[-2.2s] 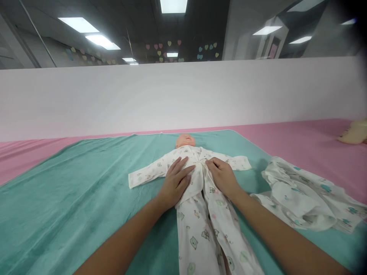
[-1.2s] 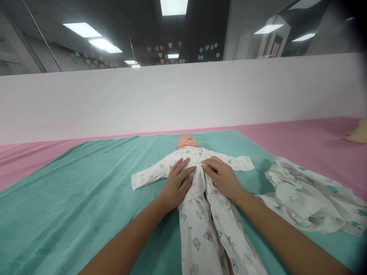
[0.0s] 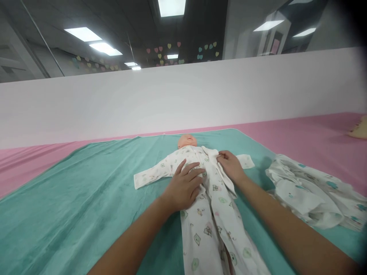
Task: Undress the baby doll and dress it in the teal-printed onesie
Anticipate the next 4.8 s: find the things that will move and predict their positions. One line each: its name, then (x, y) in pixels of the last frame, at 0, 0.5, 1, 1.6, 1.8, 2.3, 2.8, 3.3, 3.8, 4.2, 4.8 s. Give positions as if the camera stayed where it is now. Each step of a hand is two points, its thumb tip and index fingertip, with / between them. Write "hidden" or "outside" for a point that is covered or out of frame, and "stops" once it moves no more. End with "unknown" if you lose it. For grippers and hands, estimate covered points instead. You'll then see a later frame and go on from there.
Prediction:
left hand: (197, 187)/(206, 184) (181, 179)/(187, 180) (180, 176)/(183, 180) (189, 181)/(200, 176) (186, 181)/(194, 179) (184, 180)/(184, 183) (181, 172)/(178, 178) (193, 179)/(187, 181) (184, 168)/(182, 173) (175, 169)/(174, 173) (143, 172)/(145, 169)
right hand: (221, 158)/(219, 155) (234, 156)/(231, 149) (208, 166)/(202, 153) (203, 174)/(198, 157) (203, 174)/(198, 157) unknown

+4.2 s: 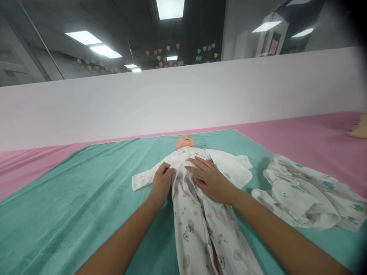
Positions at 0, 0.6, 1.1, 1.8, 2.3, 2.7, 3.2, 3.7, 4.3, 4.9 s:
baby doll: (190, 160) (190, 160) (190, 160) (190, 161) (192, 161) (206, 158) (193, 162) (186, 162) (188, 163) (181, 162)
white printed baby wrap shirt: (190, 163) (192, 167) (191, 167) (189, 167) (189, 169) (188, 172) (186, 176) (186, 176) (195, 172) (203, 173)
left hand: (172, 170)/(171, 174) (141, 173)/(143, 171) (159, 165)/(155, 170) (153, 165)/(152, 169) (150, 165)/(149, 169) (148, 166)/(148, 169) (135, 161)/(140, 162) (147, 164)/(149, 165) (146, 165)/(146, 169) (216, 163)/(218, 160)
right hand: (197, 178)/(185, 168) (198, 178)/(186, 169) (197, 177)/(186, 169) (169, 166)/(170, 161) (168, 168)/(167, 163) (179, 153)/(184, 147) (162, 167)/(167, 160) (174, 148)/(173, 150) (225, 157)/(227, 156) (233, 155)/(233, 158)

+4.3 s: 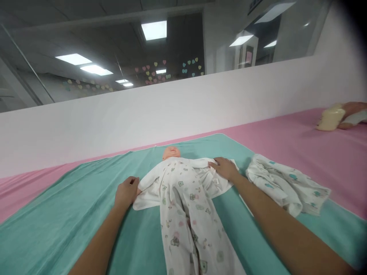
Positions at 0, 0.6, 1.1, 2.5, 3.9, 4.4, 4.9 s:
baby doll: (178, 172) (173, 171) (168, 171) (171, 173) stops
white printed baby wrap shirt: (186, 180) (194, 180) (196, 179) (182, 183) stops
white printed baby pants: (191, 222) (191, 222) (191, 222) (183, 220) (183, 224) (183, 224) (183, 228)
left hand: (137, 179)/(137, 183) (203, 169)/(205, 166) (199, 163)/(198, 163) (156, 178)/(156, 181) (163, 187)/(159, 178) (163, 188)/(157, 189) (162, 188)/(152, 195)
right hand: (211, 162)/(214, 161) (218, 160)/(219, 162) (225, 156)/(225, 158) (186, 175)/(184, 166) (189, 180)/(186, 168) (190, 180)/(189, 173) (189, 178)/(196, 181)

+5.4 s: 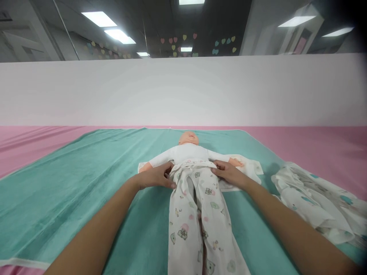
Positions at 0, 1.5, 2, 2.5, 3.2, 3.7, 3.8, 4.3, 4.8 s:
left hand: (177, 188)/(175, 177) (182, 181)/(179, 184) (181, 190)/(185, 180) (185, 179)/(182, 176) (184, 177)/(178, 176) (185, 176)/(174, 178) (185, 176)/(175, 178) (185, 176)/(184, 178) (185, 177)/(183, 179)
right hand: (212, 170)/(215, 173) (212, 179)/(209, 181) unknown

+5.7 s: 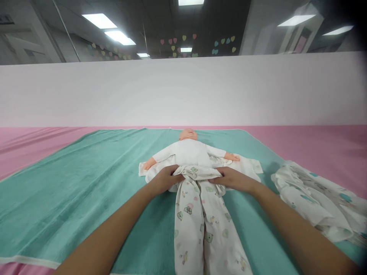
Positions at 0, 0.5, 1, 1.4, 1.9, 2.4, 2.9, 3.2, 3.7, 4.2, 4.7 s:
right hand: (211, 181)/(203, 177) (214, 188)/(204, 178) (213, 187)/(207, 181) (213, 187)/(204, 179) (213, 186)/(204, 179) stops

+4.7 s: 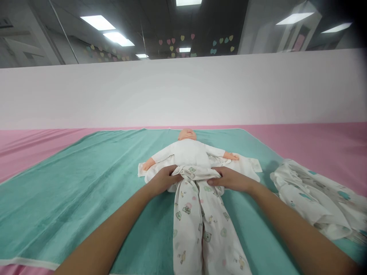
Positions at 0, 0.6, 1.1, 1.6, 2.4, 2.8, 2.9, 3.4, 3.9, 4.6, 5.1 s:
white printed baby pants: (202, 217) (203, 220) (202, 219) (204, 219) (205, 228) stops
left hand: (184, 175)/(182, 178) (180, 179)/(176, 184) (180, 181)/(181, 178) (184, 180)/(182, 180) (183, 217)/(173, 207) (186, 210)/(173, 202) (186, 212)/(173, 203) (185, 213)/(175, 206) stops
right hand: (211, 183)/(202, 177) (211, 179)/(216, 184) (210, 180)/(207, 181) (208, 194)/(213, 194) (224, 221)/(220, 213) (218, 212)/(223, 204) (218, 212)/(223, 205) (224, 218)/(220, 208) (220, 214)/(217, 206) (216, 211)/(217, 205) (215, 211)/(221, 204)

